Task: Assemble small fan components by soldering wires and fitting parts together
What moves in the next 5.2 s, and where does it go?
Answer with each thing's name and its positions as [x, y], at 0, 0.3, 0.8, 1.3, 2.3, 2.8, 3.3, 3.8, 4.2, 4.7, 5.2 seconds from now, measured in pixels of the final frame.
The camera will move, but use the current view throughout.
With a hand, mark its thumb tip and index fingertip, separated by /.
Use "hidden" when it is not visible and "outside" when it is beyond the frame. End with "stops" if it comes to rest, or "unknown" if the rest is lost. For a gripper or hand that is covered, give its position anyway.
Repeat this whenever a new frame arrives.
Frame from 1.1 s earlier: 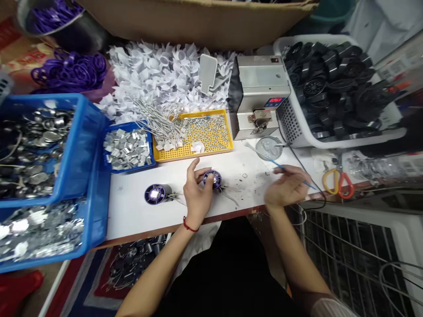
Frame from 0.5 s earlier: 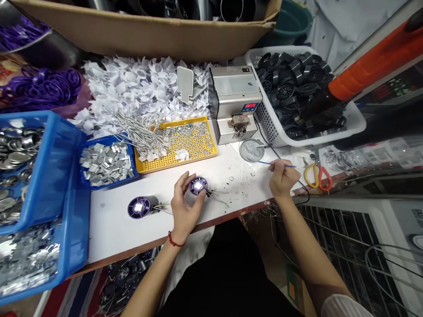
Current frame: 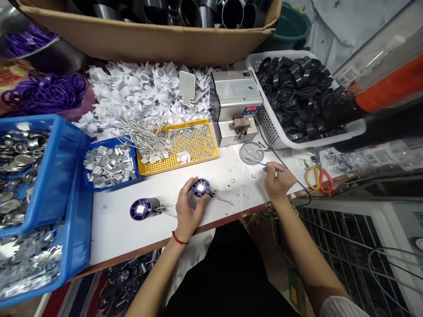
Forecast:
thin blue-handled brush: [271, 167] [273, 163] [236, 204] [225, 207] [232, 203] [241, 195] [242, 201] [238, 205] [246, 201] [272, 171] [270, 166]
purple round fan component with wires: [141, 209] [141, 209] [141, 209] [141, 209] [141, 209] [141, 209] [141, 209] [141, 209] [141, 209] [173, 207] [184, 202]
left hand: [206, 195]/[192, 178] [207, 195]/[193, 179] [211, 200]/[193, 182] [212, 200]/[194, 183] [211, 201]/[195, 184] [211, 201]/[195, 185] [213, 196]/[194, 179] [213, 196]/[195, 180] [211, 202]/[186, 181] [182, 213]/[163, 196] [191, 208]/[174, 191]
right hand: [269, 163]/[264, 167] [280, 162]/[272, 164] [237, 204]/[231, 204] [223, 202]/[219, 209] [237, 201]/[232, 208] [252, 191]/[243, 194] [252, 204]/[243, 202] [246, 212]/[237, 208] [260, 206]/[249, 203] [277, 173]/[269, 171] [274, 162]/[266, 168]

